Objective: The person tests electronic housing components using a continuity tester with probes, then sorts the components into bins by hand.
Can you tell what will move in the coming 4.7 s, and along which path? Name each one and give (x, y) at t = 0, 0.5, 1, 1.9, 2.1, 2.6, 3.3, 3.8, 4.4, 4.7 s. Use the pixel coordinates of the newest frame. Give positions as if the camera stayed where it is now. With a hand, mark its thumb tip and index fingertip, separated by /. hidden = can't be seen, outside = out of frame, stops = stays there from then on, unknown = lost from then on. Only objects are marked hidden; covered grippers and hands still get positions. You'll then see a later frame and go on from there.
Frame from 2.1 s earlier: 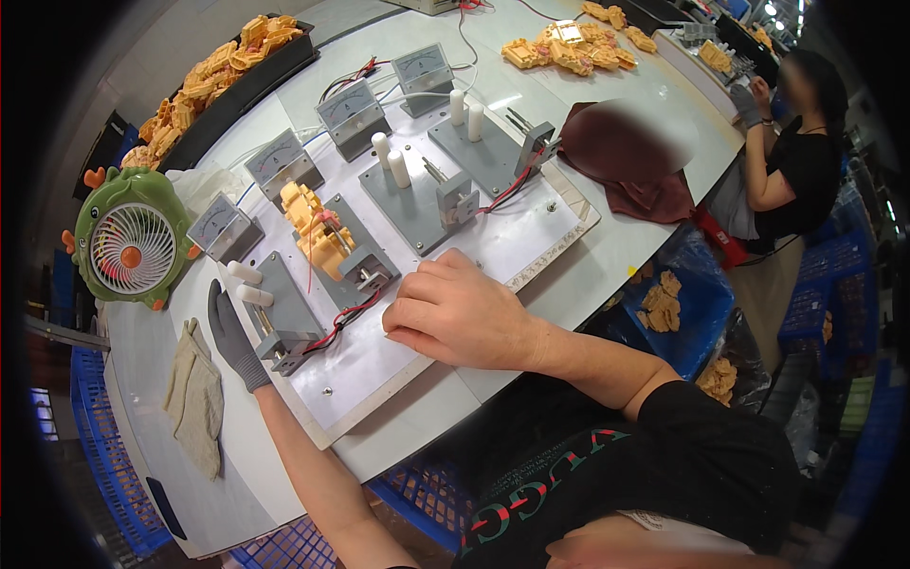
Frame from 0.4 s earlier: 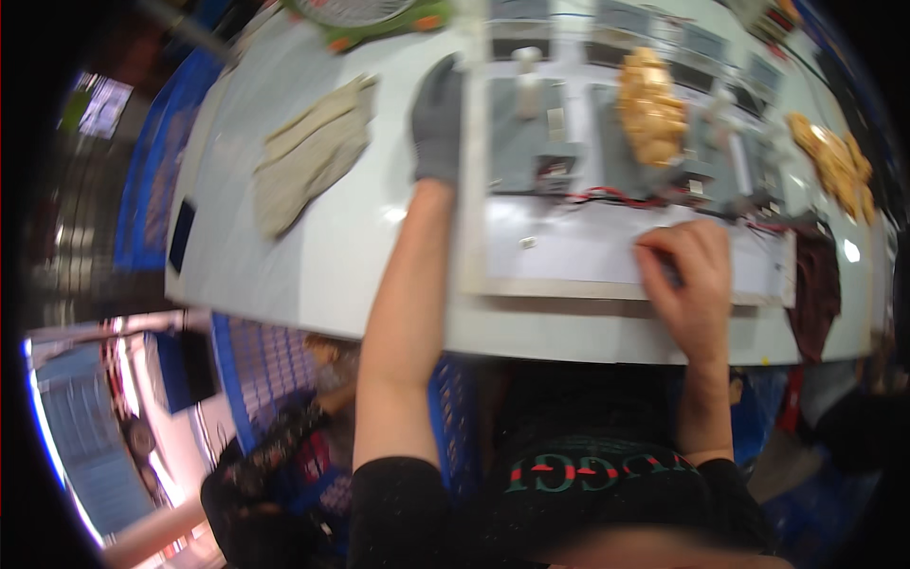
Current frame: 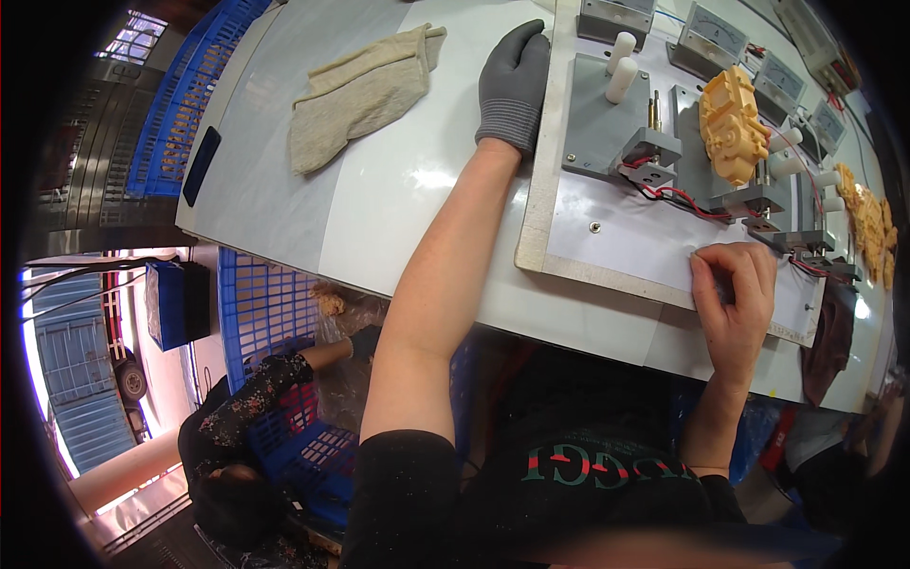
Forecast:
right hand: (696, 262)/(707, 258) (695, 263)/(706, 259) (695, 263)/(707, 258) (695, 261)/(706, 256) (695, 261)/(706, 257) (695, 260)/(706, 255) (696, 255)/(704, 249) (697, 254)/(705, 251) (686, 252)/(695, 254) (674, 247)/(688, 247)

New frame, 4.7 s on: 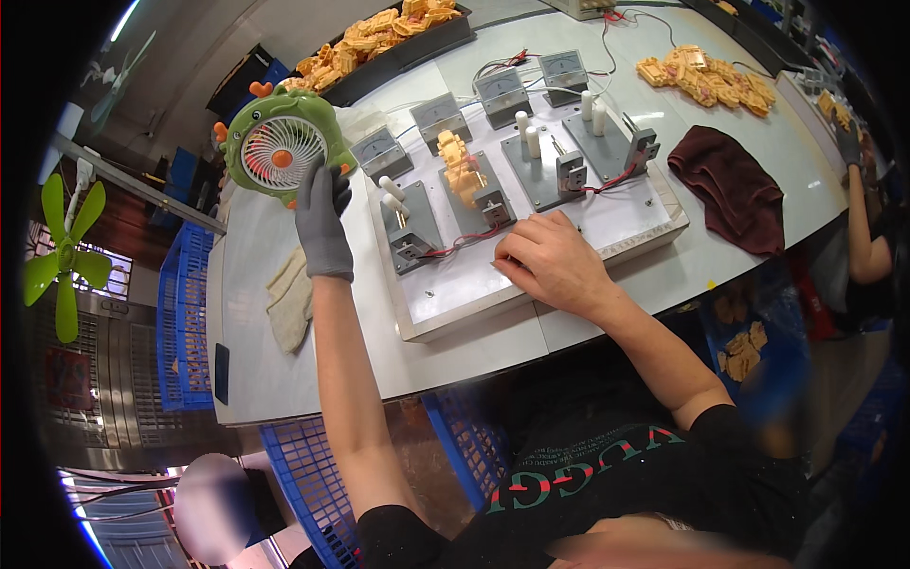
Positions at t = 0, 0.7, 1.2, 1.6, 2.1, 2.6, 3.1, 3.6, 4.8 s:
yellow plastic housing with red wire: (459, 168) (442, 162) (571, 117) hidden hidden hidden hidden hidden hidden
yellow plastic housing with red wire: hidden hidden hidden hidden (706, 88) (688, 55) (534, 284) (431, 391) (405, 384)
left hand: (328, 170)/(327, 156) (443, 160)/(416, 122) (508, 112)/(493, 43) (759, 342)/(803, 294) (517, 391)/(523, 344) (598, 369)/(593, 320) (557, 307)/(538, 269) (380, 375)/(434, 343) (360, 382)/(400, 337)
right hand: (501, 265)/(508, 258) (469, 248)/(469, 209) (464, 259)/(465, 219) (508, 262)/(501, 216) (691, 78)/(704, 83) (701, 45)/(690, 51) (598, 266)/(580, 277) (546, 400)/(532, 394) (523, 269)/(510, 242)

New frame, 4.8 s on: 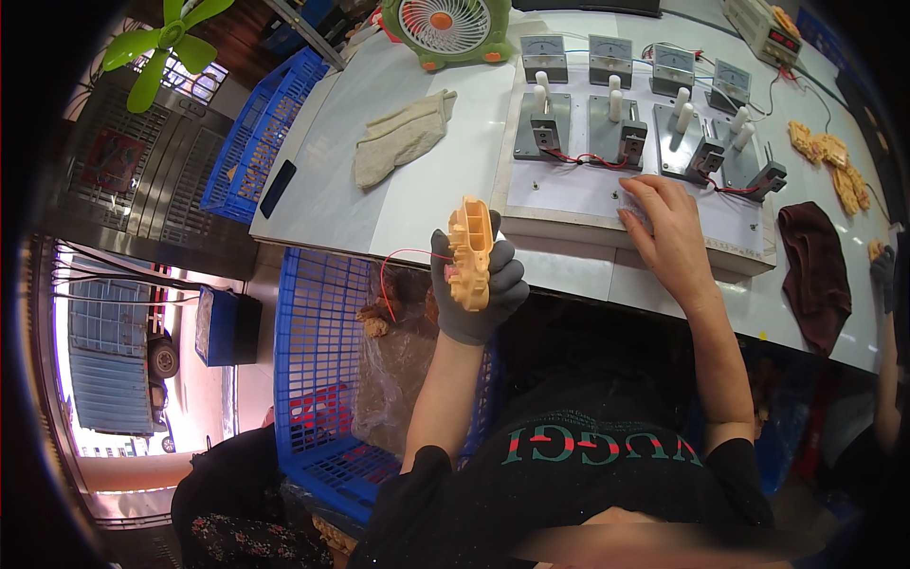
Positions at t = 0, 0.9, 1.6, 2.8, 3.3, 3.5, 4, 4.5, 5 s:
yellow plastic housing with red wire: (469, 253) (593, 75) (608, 99) (619, 99) stops
left hand: (427, 231)/(490, 208) (614, 51)/(586, 56) (633, 80)/(603, 99) (483, 113)/(488, 103) (583, 97)/(589, 60) (625, 108)/(620, 82) (621, 114)/(620, 82) (521, 53)/(526, 33) (459, 110)/(460, 98)
right hand: (625, 214)/(626, 185) (614, 170)/(630, 140) (616, 176)/(629, 149) (613, 201)/(619, 200) (610, 203)/(620, 201) (611, 202)/(620, 200) (608, 201)/(618, 199) (597, 195)/(608, 199) (594, 193)/(606, 199)

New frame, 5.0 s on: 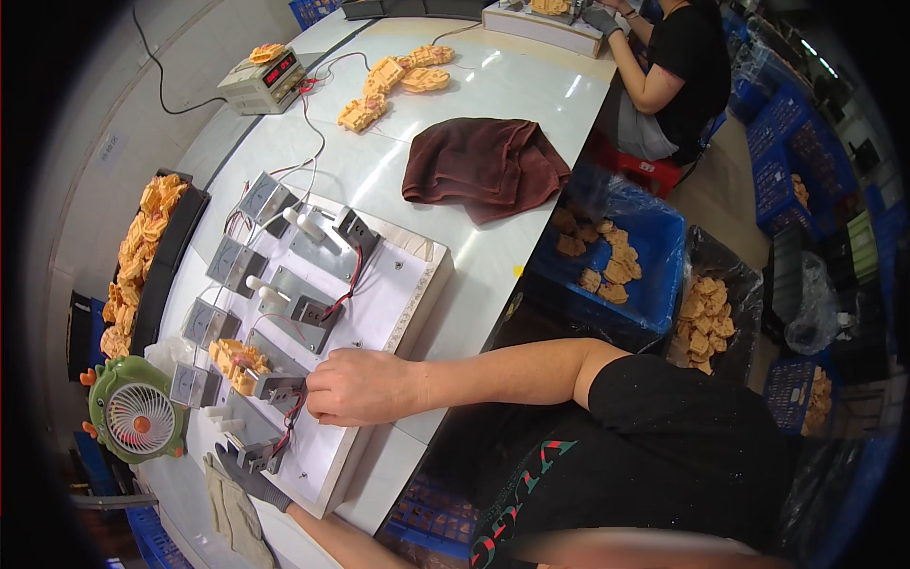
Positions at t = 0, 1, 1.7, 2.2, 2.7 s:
left hand: (225, 456)/(215, 444) (235, 455)/(222, 439) (236, 453)/(222, 439) (238, 452)/(222, 440) (178, 439)/(167, 415)
right hand: (323, 421)/(331, 411) (327, 422)/(333, 411) (327, 422)/(331, 411) (328, 419)/(332, 409) (311, 408)/(293, 374)

